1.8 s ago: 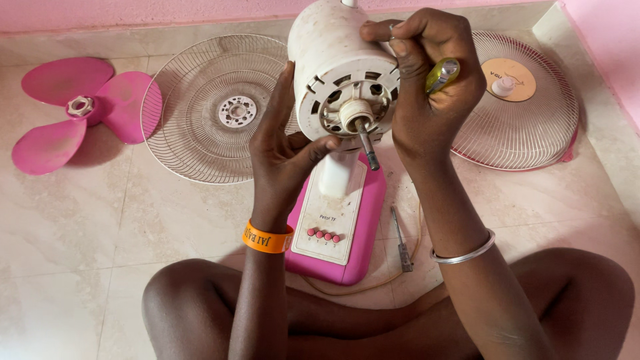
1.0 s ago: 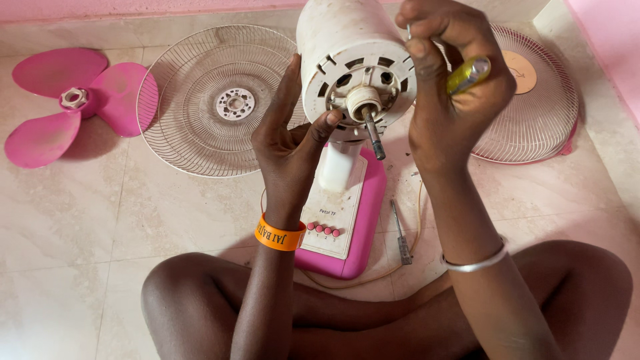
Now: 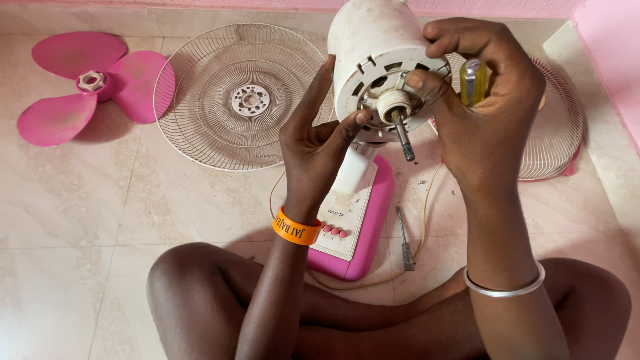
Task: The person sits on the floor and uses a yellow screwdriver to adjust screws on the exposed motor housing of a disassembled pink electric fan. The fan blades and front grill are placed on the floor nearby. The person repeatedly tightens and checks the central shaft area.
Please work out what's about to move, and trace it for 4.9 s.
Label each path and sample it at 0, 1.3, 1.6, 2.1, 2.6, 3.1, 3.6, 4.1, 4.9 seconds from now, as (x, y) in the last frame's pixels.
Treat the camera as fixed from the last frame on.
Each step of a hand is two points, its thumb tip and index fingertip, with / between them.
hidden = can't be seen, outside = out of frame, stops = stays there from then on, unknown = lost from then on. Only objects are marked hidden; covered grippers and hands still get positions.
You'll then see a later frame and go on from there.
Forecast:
yellow screwdriver: (473, 82) (461, 72) (451, 76) (452, 78) (466, 76) (436, 122) (423, 98) (421, 95) (433, 83)
pink table fan body with white motor housing: (384, 98) (381, 93) (381, 91) (378, 85) (382, 86) (382, 86) (372, 88) (377, 86) (384, 82)
left hand: (362, 116)/(326, 62) (361, 116)/(325, 63) (364, 113)/(323, 57) (386, 91)/(332, 29) (395, 89)/(366, 29) (387, 89)/(368, 30) (371, 116)/(339, 56) (364, 122)/(339, 61) (376, 151)/(343, 85)
right hand: (399, 72)/(435, 51) (410, 70)/(414, 66) (405, 76)/(414, 66) (400, 73)/(409, 69) (405, 76)/(414, 66) (400, 82)/(416, 71) (389, 85)/(420, 78) (391, 79)/(418, 77) (406, 72)/(434, 80)

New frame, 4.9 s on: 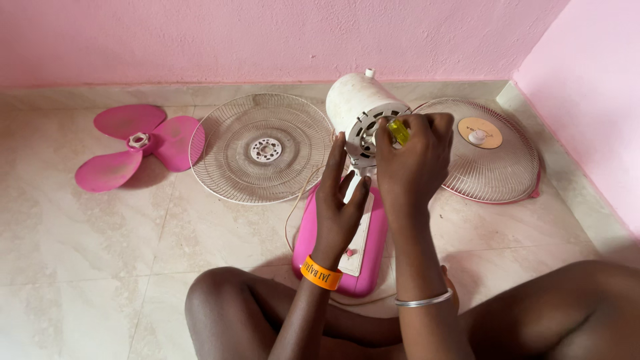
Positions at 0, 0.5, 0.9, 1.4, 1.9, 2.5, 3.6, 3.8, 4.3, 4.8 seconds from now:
yellow screwdriver: (399, 131) (398, 144) (403, 144) (399, 134) (399, 122) (403, 124) (407, 147) (405, 154) (407, 144) (407, 139)
left hand: (365, 181)/(337, 135) (342, 222)/(336, 197) (317, 239)/(315, 231) (372, 324)/(365, 327) (353, 335)/(342, 342) (331, 286)/(332, 279) (377, 134)/(373, 104) (374, 133)/(369, 105) (361, 130)/(348, 117) (364, 132)/(353, 118)
right hand: (380, 125)/(400, 129) (385, 128)/(398, 127) (390, 126)/(398, 126) (385, 125)/(396, 130) (382, 125)/(402, 123) (386, 131)/(399, 124) (386, 141)/(395, 123) (386, 137)/(395, 126) (382, 133)/(395, 132) (386, 128)/(399, 131)

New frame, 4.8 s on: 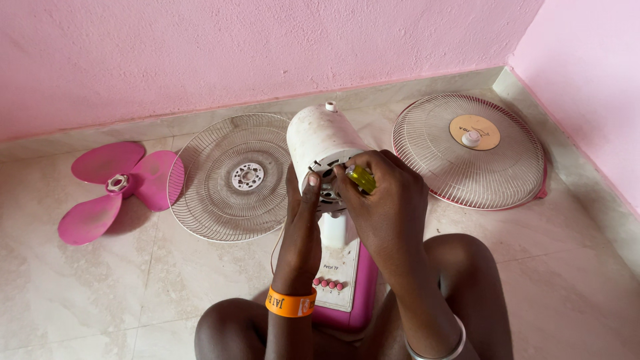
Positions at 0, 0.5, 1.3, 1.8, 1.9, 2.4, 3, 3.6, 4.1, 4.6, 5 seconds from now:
yellow screwdriver: (362, 179) (368, 181) (373, 176) (365, 185) (363, 186) (371, 179) (382, 176) (379, 177) (375, 179) (374, 184) (416, 173)
left hand: (311, 177)/(307, 151) (309, 180)/(308, 153) (304, 179)/(315, 159) (305, 179)/(312, 154) (305, 178)/(315, 155) (305, 178)/(316, 158) (307, 179)/(314, 156) (331, 175)/(286, 148) (329, 176)/(286, 150) (334, 175)/(292, 145) (332, 173)/(289, 145)
right hand: (336, 169)/(352, 170) (341, 173)/(350, 168) (342, 170)/(354, 165) (338, 175)/(342, 164) (338, 176)/(342, 165) (342, 169)/(346, 171) (344, 168)/(359, 160) (343, 169)/(350, 164) (339, 170)/(347, 165) (343, 176)/(345, 168) (388, 172)/(389, 159)

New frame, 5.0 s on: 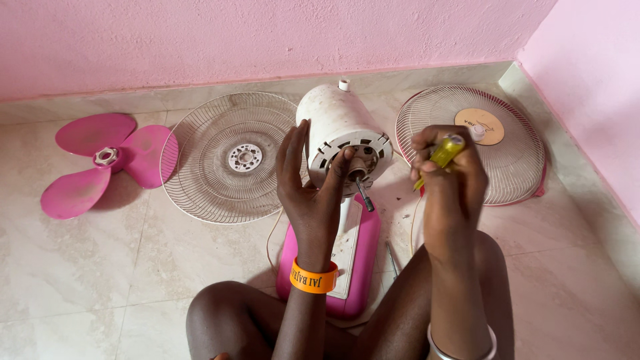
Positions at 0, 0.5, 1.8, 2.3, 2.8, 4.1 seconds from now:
yellow screwdriver: (441, 157) (417, 197) (380, 191) (371, 191) (375, 191) (376, 189)
right hand: (412, 155)/(413, 143) (399, 209)/(419, 191) (375, 201)/(391, 199) (375, 217)/(373, 196) (372, 206)/(381, 197) (379, 210)/(390, 197)

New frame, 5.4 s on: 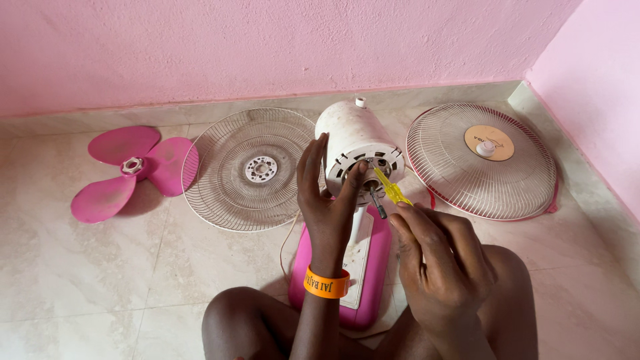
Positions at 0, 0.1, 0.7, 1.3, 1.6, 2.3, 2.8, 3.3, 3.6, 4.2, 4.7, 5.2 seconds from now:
left hand: (363, 167)/(324, 136) (363, 168)/(325, 137) (395, 205)/(389, 181) (392, 204)/(388, 182) (397, 203)/(395, 179) (392, 198)/(391, 173) (396, 197)/(384, 173) (395, 195)/(386, 171) (395, 202)/(387, 169) (392, 199)/(384, 179) (390, 195)/(381, 175) (392, 198)/(384, 180)
right hand: (389, 215)/(405, 202) (388, 216)/(405, 203) (386, 210)/(407, 203) (399, 235)/(413, 205) (396, 221)/(408, 212) (404, 235)/(416, 211) (408, 224)/(425, 203) (389, 228)/(412, 211) (389, 236)/(399, 217) (399, 238)/(413, 211) (400, 233)/(411, 215) (397, 235)/(421, 213)

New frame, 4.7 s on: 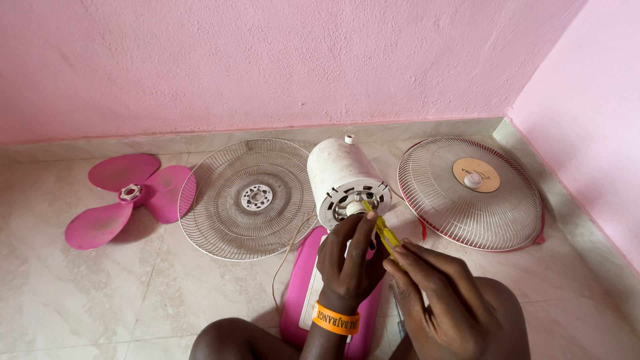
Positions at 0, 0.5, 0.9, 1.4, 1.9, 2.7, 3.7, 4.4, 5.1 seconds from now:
left hand: (380, 229)/(370, 210) (381, 232)/(373, 215) (381, 232)/(377, 213) (391, 233)/(374, 221) (385, 232)/(377, 218) (391, 232)/(377, 223) (383, 233)/(376, 214) (386, 228)/(371, 218) (393, 226)/(370, 219)
right hand: (387, 268)/(396, 251) (384, 270)/(406, 249) (386, 271)/(397, 253) (387, 279)/(408, 257) (389, 274)/(401, 256) (396, 275)/(403, 257) (387, 282)/(405, 250) (391, 274)/(411, 253) (387, 276)/(395, 260)

